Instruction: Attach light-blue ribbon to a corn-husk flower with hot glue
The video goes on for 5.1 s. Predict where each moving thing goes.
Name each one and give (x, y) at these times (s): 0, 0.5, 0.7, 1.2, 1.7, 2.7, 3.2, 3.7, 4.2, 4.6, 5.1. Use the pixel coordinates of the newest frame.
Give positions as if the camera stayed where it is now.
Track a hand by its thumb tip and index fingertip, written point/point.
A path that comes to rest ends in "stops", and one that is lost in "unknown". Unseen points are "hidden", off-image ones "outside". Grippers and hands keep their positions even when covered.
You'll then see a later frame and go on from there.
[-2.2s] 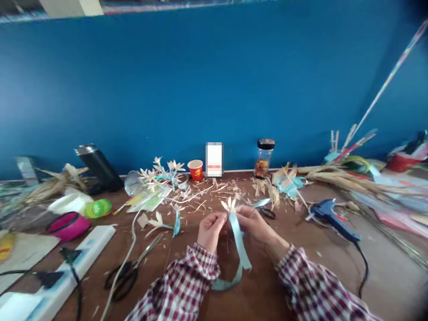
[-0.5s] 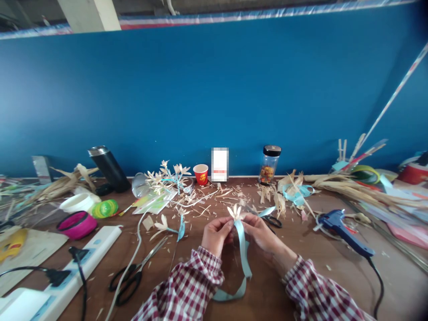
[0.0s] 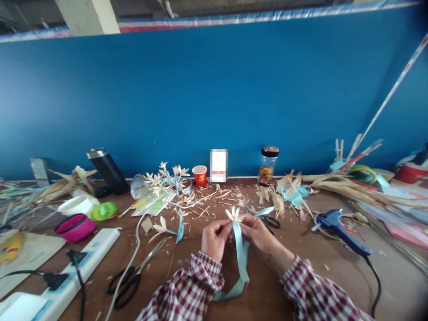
short light-blue ribbon: (239, 250) (244, 250) (244, 249) (244, 243) (239, 219) (234, 225) (235, 225) hidden hidden hidden (233, 225)
left hand: (234, 224)/(233, 223) (237, 224)/(236, 227) (236, 223)/(237, 229) (232, 221)/(233, 227) (234, 222)/(233, 220) (234, 224)/(233, 222) (235, 224)/(234, 223) (234, 227)/(235, 234) (230, 228)/(233, 233) (230, 228)/(235, 234) (233, 222)/(235, 224)
right hand: (237, 224)/(235, 226) (239, 226)/(240, 224) (238, 225)/(239, 224) (240, 215)/(236, 222) (234, 225)/(233, 227) (236, 224)/(234, 231) (236, 224)/(236, 231) (236, 228)/(233, 234) (234, 229)/(230, 236) (234, 231)/(232, 239) (235, 224)/(229, 224)

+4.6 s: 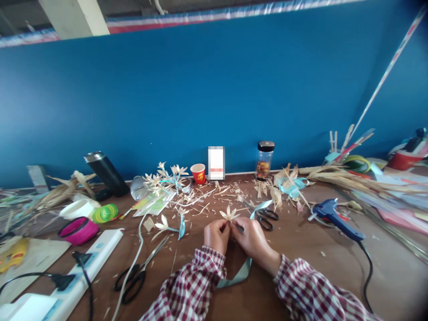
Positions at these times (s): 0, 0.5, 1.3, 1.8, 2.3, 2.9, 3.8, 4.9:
corn-husk flower: (229, 215) (227, 210) (226, 209) (226, 209) (221, 205) stops
short light-blue ribbon: hidden (231, 219) (245, 226) (245, 226) (238, 220) (226, 214) (229, 214) (230, 215)
left hand: (229, 222)/(234, 227) (231, 216)/(234, 218) (230, 216)/(230, 218) (227, 217)/(230, 218) (226, 212)/(226, 212) (224, 211)/(225, 210) (226, 214)/(226, 214) (225, 213)/(224, 221)
right hand: (233, 224)/(231, 232) (233, 218)/(228, 218) unknown

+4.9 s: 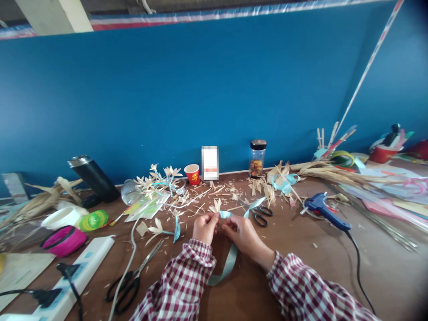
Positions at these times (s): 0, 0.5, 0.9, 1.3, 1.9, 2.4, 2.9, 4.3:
corn-husk flower: (216, 208) (217, 207) (210, 205) (210, 207) (210, 207) (212, 208) (216, 213) (219, 228)
left hand: (221, 213)/(220, 221) (221, 212)/(221, 219) (215, 210)/(215, 217) (213, 211)/(214, 217) (210, 211)/(212, 218) (215, 213)/(215, 224) (221, 220)/(220, 224) (193, 231)/(186, 229)
right hand: (225, 226)/(225, 232) (227, 217)/(223, 221) (227, 217)/(230, 227) (244, 208)/(247, 215) (253, 210)/(251, 212) (252, 185)/(254, 189) (251, 205)/(240, 190) outside

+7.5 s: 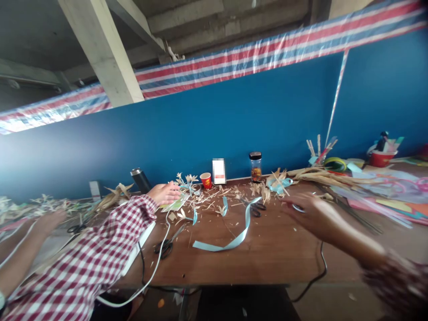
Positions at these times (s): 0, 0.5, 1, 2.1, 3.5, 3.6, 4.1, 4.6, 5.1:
corn-husk flower: (221, 211) (221, 211) (221, 211) (221, 211) (221, 211) (221, 211) (221, 211) (221, 211) (212, 214)
short light-blue ribbon: (225, 205) (225, 205) (225, 205) (225, 205) (225, 205) (225, 205) (225, 205) (225, 205) (216, 207)
long light-blue ribbon: (243, 235) (243, 235) (243, 235) (243, 235) (218, 218) (218, 219) (226, 219) (228, 225) (233, 242)
left hand: (177, 181)/(180, 189) (190, 197)/(196, 209) (168, 213)/(169, 213) (173, 235)/(175, 227) (202, 230)/(208, 230) (205, 232)/(211, 232) (226, 243)/(226, 249) (234, 253)/(234, 252) (219, 221)/(220, 222)

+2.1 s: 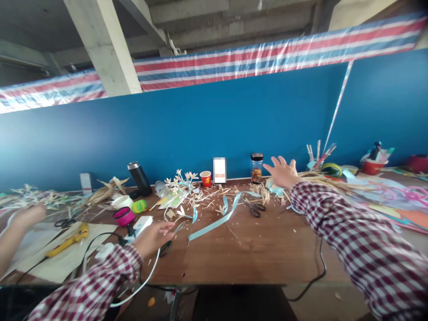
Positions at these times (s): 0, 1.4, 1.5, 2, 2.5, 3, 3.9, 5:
corn-husk flower: (221, 210) (221, 210) (221, 210) (221, 210) (221, 210) (213, 213) (215, 206) (222, 194)
short light-blue ribbon: (225, 204) (225, 204) (225, 204) (225, 204) (225, 204) (217, 204) (219, 206) (225, 196)
long light-blue ribbon: (225, 218) (220, 217) (221, 218) (229, 218) (230, 224) (233, 241) (236, 225) (236, 225)
left hand: (174, 233)/(175, 225) (203, 229)/(209, 229) (206, 230)/(211, 231) (228, 243)/(228, 248) (236, 253)/(235, 252) (219, 220)/(220, 221) (221, 213)/(220, 215) unknown
right hand: (267, 173)/(262, 169) (234, 212)/(231, 217) (235, 212)/(231, 217) (228, 217)/(230, 216) (225, 218)/(223, 221) (226, 217)/(224, 219) (224, 207)/(221, 209) (230, 201)/(227, 202)

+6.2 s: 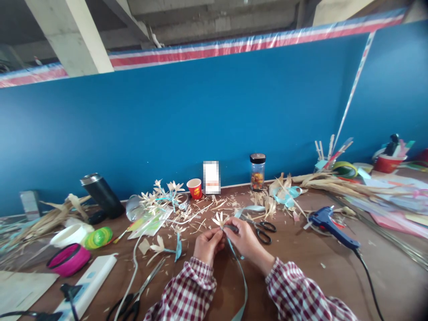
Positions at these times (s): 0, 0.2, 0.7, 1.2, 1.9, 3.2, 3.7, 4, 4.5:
corn-husk flower: (219, 220) (219, 221) (218, 220) (217, 222) (212, 219) (208, 217) (210, 218) (212, 217) (212, 227)
short light-blue ribbon: (229, 229) (229, 229) (229, 228) (227, 230) (221, 227) (227, 223) (228, 226) (230, 226) (232, 236)
left hand: (224, 230)/(223, 229) (224, 230)/(223, 230) (224, 230)/(222, 230) (223, 230)/(224, 232) (216, 225)/(215, 229) (211, 226)/(210, 225) (213, 228)/(213, 226) (215, 229)/(214, 226) (216, 235)/(213, 235)
right hand: (226, 228)/(224, 230) (225, 228)/(223, 230) (226, 229)/(222, 229) (224, 230)/(220, 231) (229, 225)/(227, 229) (243, 216)/(238, 214) (278, 251)/(273, 249) (342, 242)/(337, 235) (350, 231)/(348, 220)

